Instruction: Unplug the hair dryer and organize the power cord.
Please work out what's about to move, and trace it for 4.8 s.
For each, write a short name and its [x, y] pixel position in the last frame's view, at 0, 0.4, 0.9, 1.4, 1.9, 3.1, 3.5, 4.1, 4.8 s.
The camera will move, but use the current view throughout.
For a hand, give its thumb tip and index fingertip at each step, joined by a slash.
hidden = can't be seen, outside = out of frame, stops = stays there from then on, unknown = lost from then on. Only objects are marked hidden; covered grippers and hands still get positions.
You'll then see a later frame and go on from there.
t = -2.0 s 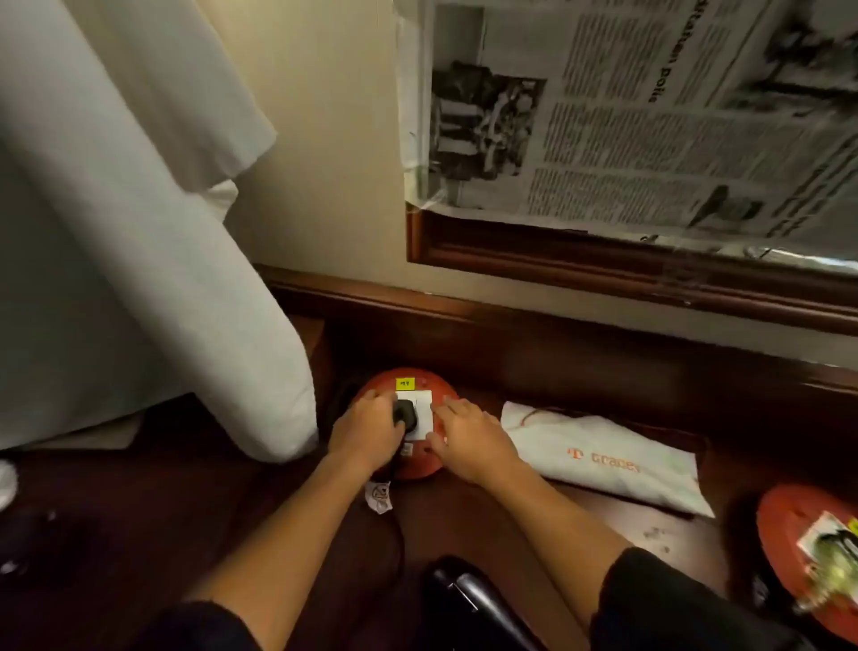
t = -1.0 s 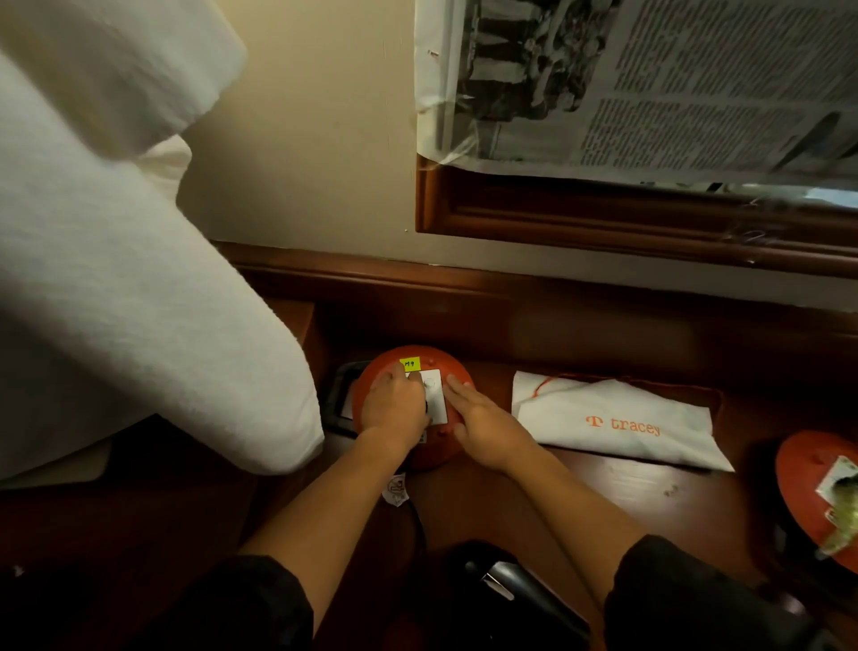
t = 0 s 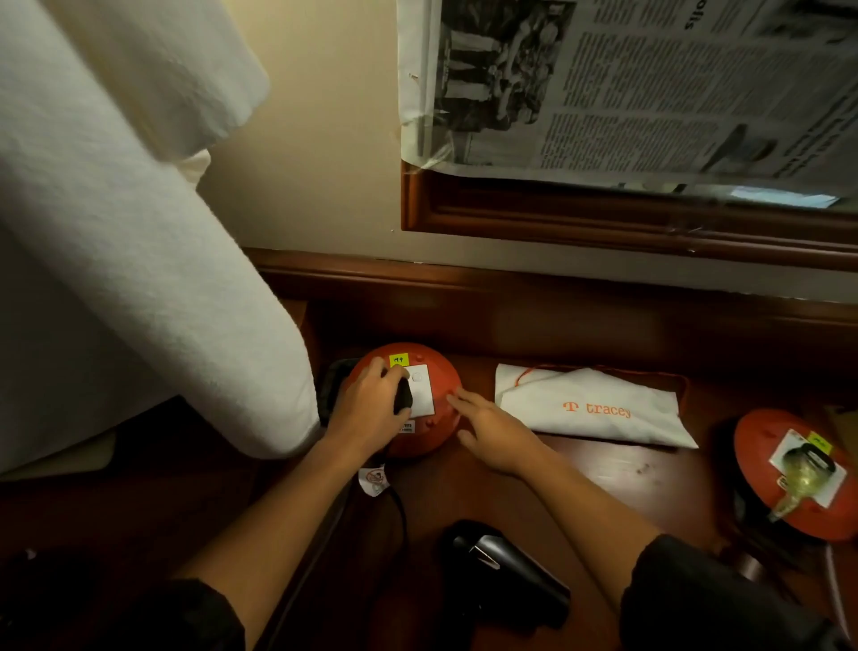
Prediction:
black hair dryer: [480, 561] [480, 561] [478, 532] [559, 424] [575, 403] [496, 623] [500, 598] [530, 595] [504, 560]
black plug with cord: [401, 395] [417, 462] [423, 480] [433, 492] [443, 503] stops
left hand: [410, 405]/[405, 369] [424, 478]/[425, 433] [426, 497]/[429, 458] [487, 472]/[497, 423] [563, 459]/[591, 420] [572, 634]/[540, 624] [534, 602]/[553, 595] [572, 647]/[563, 577] [537, 604]/[541, 561]
right hand: [460, 429]/[448, 391] [465, 533]/[471, 504] [493, 563]/[491, 501] [583, 432]/[585, 409] [597, 398]/[583, 381] [622, 581]/[597, 557] [658, 552]/[624, 540] [696, 571]/[646, 544] [579, 602]/[592, 639]

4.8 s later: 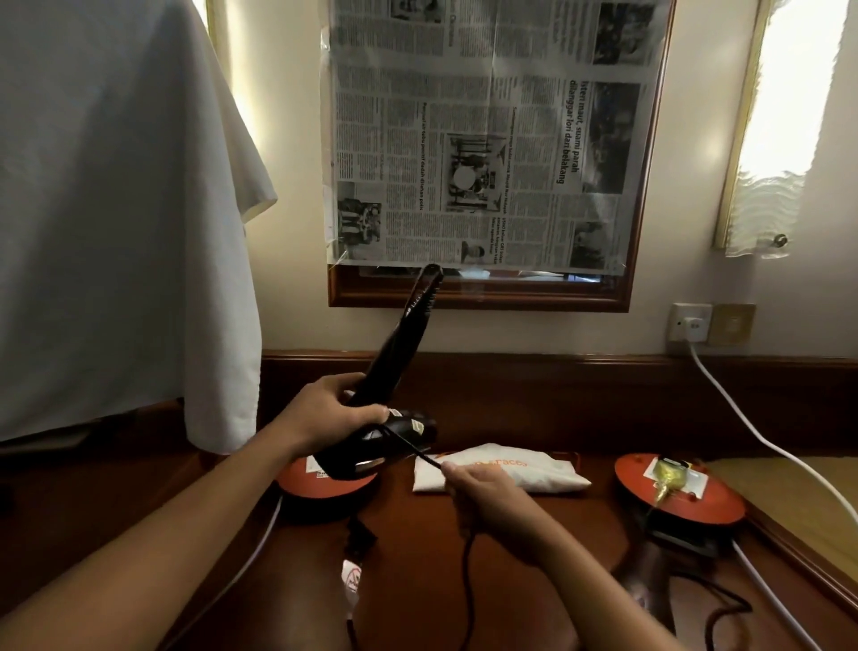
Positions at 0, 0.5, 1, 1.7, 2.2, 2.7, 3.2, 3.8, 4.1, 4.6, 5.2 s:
black hair dryer: [373, 409] [396, 468] [392, 402] [375, 401] [409, 470] [394, 429] [377, 388] [407, 449] [416, 440] [396, 388] [373, 392]
left hand: [389, 411]/[391, 388] [399, 486]/[417, 458] [391, 420]/[380, 391] [391, 418]/[398, 393] [407, 495]/[412, 462] [367, 430]/[372, 403] [391, 410]/[382, 379] [418, 474]/[418, 450] [415, 442]/[427, 412] [401, 401]/[388, 375] [395, 404]/[384, 395]
right hand: [439, 462]/[455, 493] [451, 418]/[477, 449] [425, 415]/[404, 437] [434, 448]/[456, 482] [444, 404]/[467, 426] [445, 435]/[416, 433] [415, 425]/[415, 458] [437, 405]/[461, 434] [451, 413]/[446, 429] [418, 398]/[408, 419] [441, 429]/[457, 463]

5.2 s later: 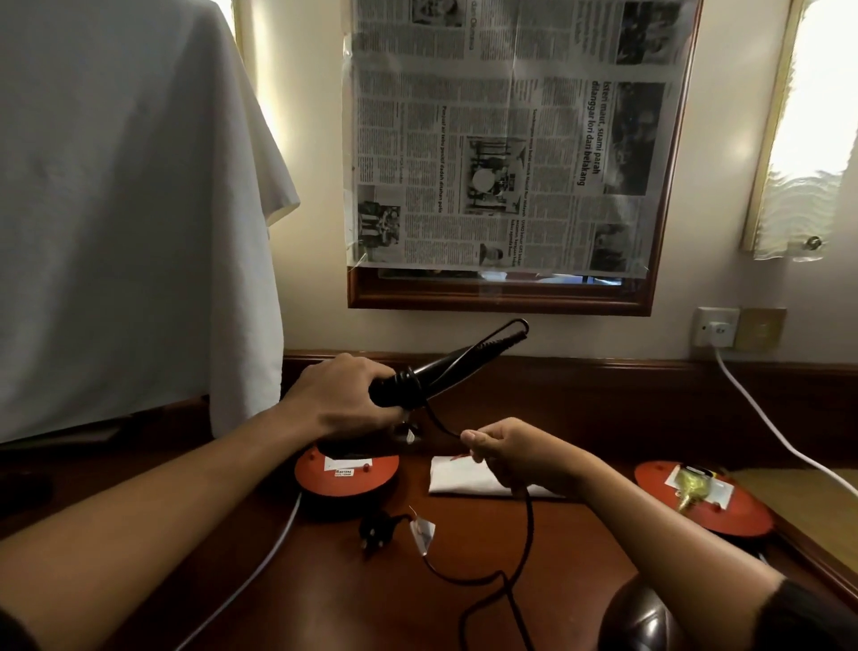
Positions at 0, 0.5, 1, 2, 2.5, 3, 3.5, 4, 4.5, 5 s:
black hair dryer: [391, 393] [412, 430] [422, 414] [403, 410] [426, 439] [401, 369] [404, 371] [435, 434] [427, 418] [398, 402]
black plug with cord: [375, 529] [366, 523] [370, 526] [370, 520] [363, 539] [356, 542] [355, 537] [350, 540] [347, 538] [357, 551]
left hand: [414, 406]/[402, 396] [422, 457]/[426, 442] [399, 408]/[397, 389] [421, 434]/[426, 423] [421, 444]/[429, 418] [409, 385]/[395, 358] [423, 388]/[423, 379] [445, 465]/[452, 439] [419, 425]/[414, 396] [391, 419]/[381, 384]
right hand: [459, 432]/[474, 466] [452, 397]/[477, 404] [467, 399]/[446, 409] [479, 425]/[479, 431] [462, 388]/[487, 409] [444, 383]/[428, 413] [448, 413]/[459, 445] [461, 395]/[486, 415] [454, 417]/[455, 430] [444, 421]/[421, 434]

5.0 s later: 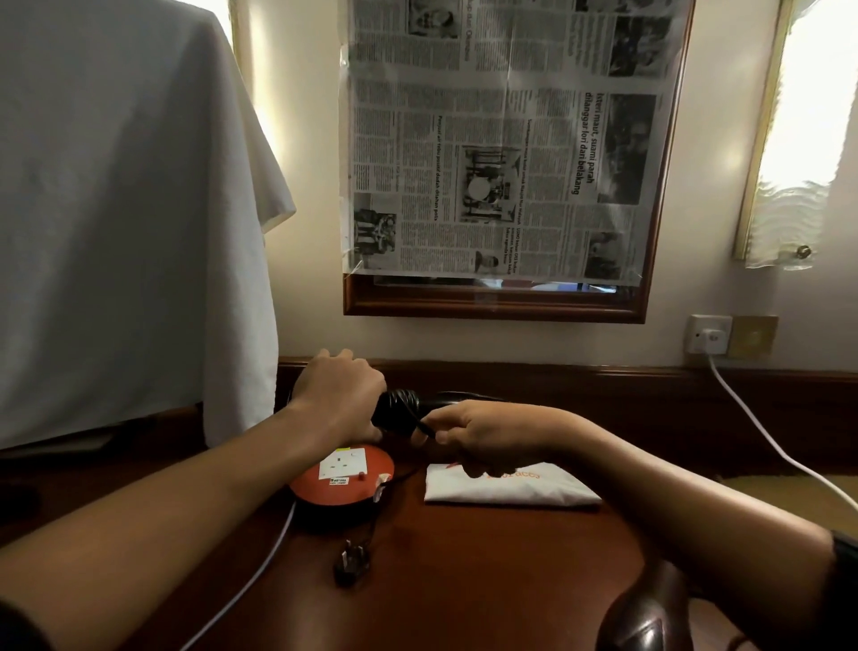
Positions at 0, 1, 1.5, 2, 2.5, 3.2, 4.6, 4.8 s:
black hair dryer: [394, 411] [402, 405] [430, 455] [405, 394] [375, 376] [413, 429] [412, 388] [408, 377]
black plug with cord: [351, 562] [356, 549] [414, 537] [558, 546] [603, 582] [613, 581] [534, 640] [443, 626]
left hand: [387, 428]/[376, 392] [425, 423]/[431, 412] [429, 468]/[431, 438] [405, 414]/[388, 381] [390, 395]/[382, 388] [426, 455]/[442, 445] [414, 410]/[394, 383] [422, 398]/[402, 378]
right hand: [440, 429]/[417, 443] [437, 425]/[467, 451] [462, 394]/[489, 422] [436, 391]/[420, 415] [438, 431]/[434, 471] [455, 446]/[457, 457] [442, 397]/[434, 417] [436, 380]/[434, 416]

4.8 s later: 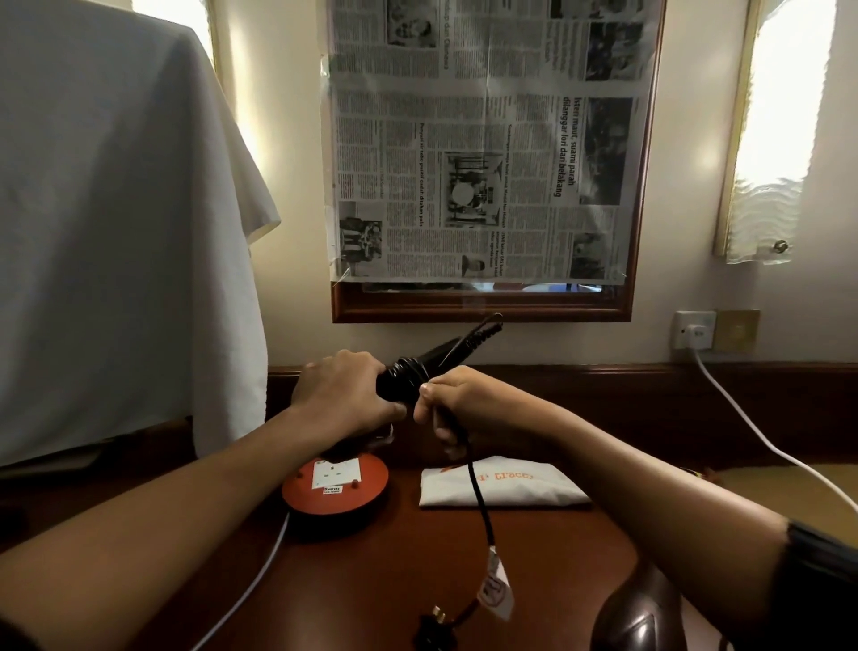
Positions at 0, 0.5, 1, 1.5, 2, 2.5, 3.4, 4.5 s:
black hair dryer: [395, 384] [373, 386] [397, 415] [428, 452] [421, 422] [385, 392] [386, 424] [412, 464]
black plug with cord: [434, 631] [504, 623] [506, 507] [549, 455] [568, 417] [553, 440] [526, 482] hidden
left hand: [409, 404]/[390, 385] [393, 404]/[391, 399] [410, 427]/[417, 425] [429, 481]/[433, 452] [407, 428]/[396, 398] [382, 412]/[357, 389] [403, 443]/[406, 439] [408, 482]/[394, 469]
right hand: [422, 386]/[421, 422] [434, 417]/[457, 459] [443, 422]/[469, 443] [460, 404]/[487, 419] [467, 382]/[459, 399] [430, 439]/[425, 437] [461, 459]/[485, 489] [450, 446]/[470, 448]

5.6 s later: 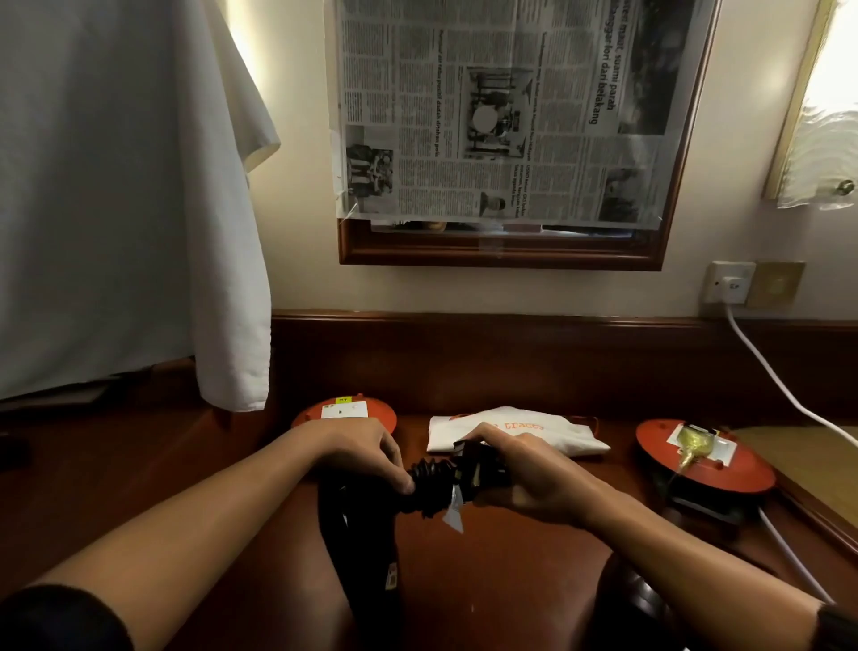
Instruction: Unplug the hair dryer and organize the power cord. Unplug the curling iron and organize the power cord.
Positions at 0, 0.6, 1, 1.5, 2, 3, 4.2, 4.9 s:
black hair dryer: [378, 507] [383, 514] [381, 532] [382, 534] [386, 530] hidden hidden hidden
black plug with cord: [479, 463] [476, 471] [475, 493] [471, 489] [475, 501] hidden hidden hidden
left hand: [416, 482]/[403, 485] [425, 479]/[412, 470] [410, 490]/[407, 479] [408, 486]/[406, 467] [430, 456]/[429, 438] [681, 441]/[679, 431] [722, 426]/[696, 422] [725, 425]/[699, 427]
right hand: [472, 498]/[462, 450] [471, 513]/[464, 466] [471, 535]/[470, 491] [468, 536]/[473, 456] [493, 489]/[498, 440] [735, 460]/[727, 443] [730, 451]/[731, 436] [730, 453]/[731, 437]

